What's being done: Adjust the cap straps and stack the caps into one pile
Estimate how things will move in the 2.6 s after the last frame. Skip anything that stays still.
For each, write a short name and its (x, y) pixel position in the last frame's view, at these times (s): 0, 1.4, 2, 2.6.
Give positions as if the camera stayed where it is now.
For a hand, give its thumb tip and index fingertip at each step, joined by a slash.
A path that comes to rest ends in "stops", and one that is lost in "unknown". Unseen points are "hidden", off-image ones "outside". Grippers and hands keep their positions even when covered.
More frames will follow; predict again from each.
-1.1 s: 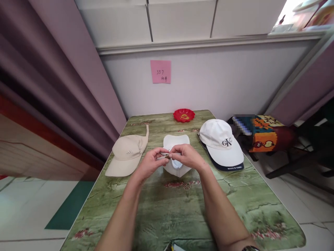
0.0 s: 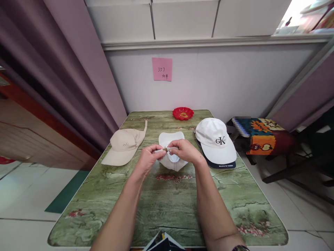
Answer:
right hand: (171, 151)/(169, 153) (169, 153)/(170, 153) (177, 150)/(176, 150) (177, 152)/(176, 152)

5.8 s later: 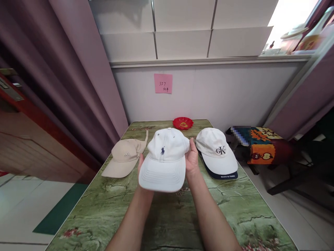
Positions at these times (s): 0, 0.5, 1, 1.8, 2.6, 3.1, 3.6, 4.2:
white cap with blue polo logo: (165, 158) (173, 170) (172, 168) (175, 173) (180, 190) (178, 191) (181, 186) (179, 186)
right hand: (188, 138)/(177, 137) (193, 138)/(182, 136) (193, 140)/(183, 138) (196, 147)/(195, 153) (184, 166)/(184, 169) (177, 169)/(177, 174) (182, 162)/(183, 169) (179, 164)/(182, 170)

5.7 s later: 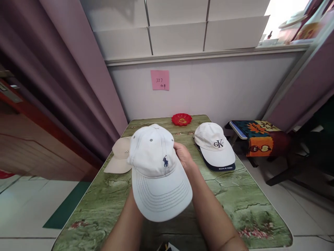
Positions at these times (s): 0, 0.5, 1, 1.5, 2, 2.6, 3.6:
white cap with blue polo logo: (157, 167) (160, 162) (162, 157) (202, 114) (212, 135) (214, 139) (216, 141)
right hand: (167, 144)/(166, 143) (163, 161)/(151, 167) (178, 165)/(176, 160) (221, 126)/(218, 120) (229, 147)/(228, 143) (231, 154)/(231, 150) (171, 151)/(171, 151)

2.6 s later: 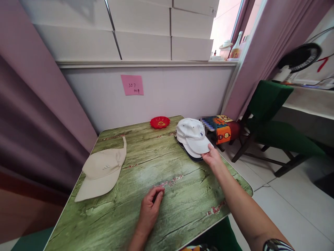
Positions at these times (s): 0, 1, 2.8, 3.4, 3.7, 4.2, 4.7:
beige cap: (102, 172) (102, 172) hidden (147, 156) (143, 161) (141, 159) (160, 161)
left hand: (164, 193)/(165, 193) (147, 187)/(147, 186) unknown
right hand: (208, 145)/(207, 142) (158, 155)/(158, 155) (155, 155)/(153, 157) (158, 155)/(157, 147) (156, 163)/(151, 157) (154, 170)/(150, 174) (164, 146)/(159, 151)

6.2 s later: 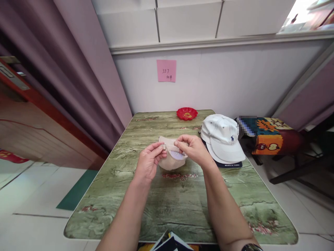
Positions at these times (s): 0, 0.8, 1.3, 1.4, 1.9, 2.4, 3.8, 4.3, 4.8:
left hand: (164, 147)/(163, 143) (162, 149)/(162, 144) (164, 149)/(163, 145) (164, 149)/(163, 145) (166, 149)/(164, 147) (163, 147)/(161, 146) (161, 147)/(157, 144) (157, 147)/(156, 144) (166, 150)/(166, 143)
right hand: (175, 143)/(177, 148) (170, 147)/(172, 152) (172, 149)/(173, 154) (172, 149)/(173, 154) (172, 150)/(173, 155) (171, 149)/(171, 151) (167, 153)/(165, 149) (173, 158)/(165, 144) (175, 156)/(173, 152)

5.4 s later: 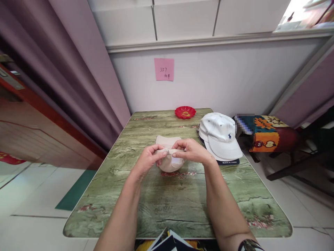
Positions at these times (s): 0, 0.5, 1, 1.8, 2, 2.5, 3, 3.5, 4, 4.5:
beige cap: (170, 156) (169, 156) (168, 153) (166, 167) (166, 166) (158, 155) (220, 101) (222, 125) (221, 132) (217, 132)
left hand: (168, 153)/(167, 153) (166, 153)/(164, 154) (161, 147)/(159, 151) unknown
right hand: (172, 155)/(173, 154) (173, 155)/(175, 156) (178, 163)/(177, 154) (179, 131)/(178, 134) (179, 130)/(177, 132) (185, 166)/(181, 165) (235, 124)/(236, 120) (238, 141)/(239, 142) (239, 147)/(247, 149) (217, 146)/(234, 138)

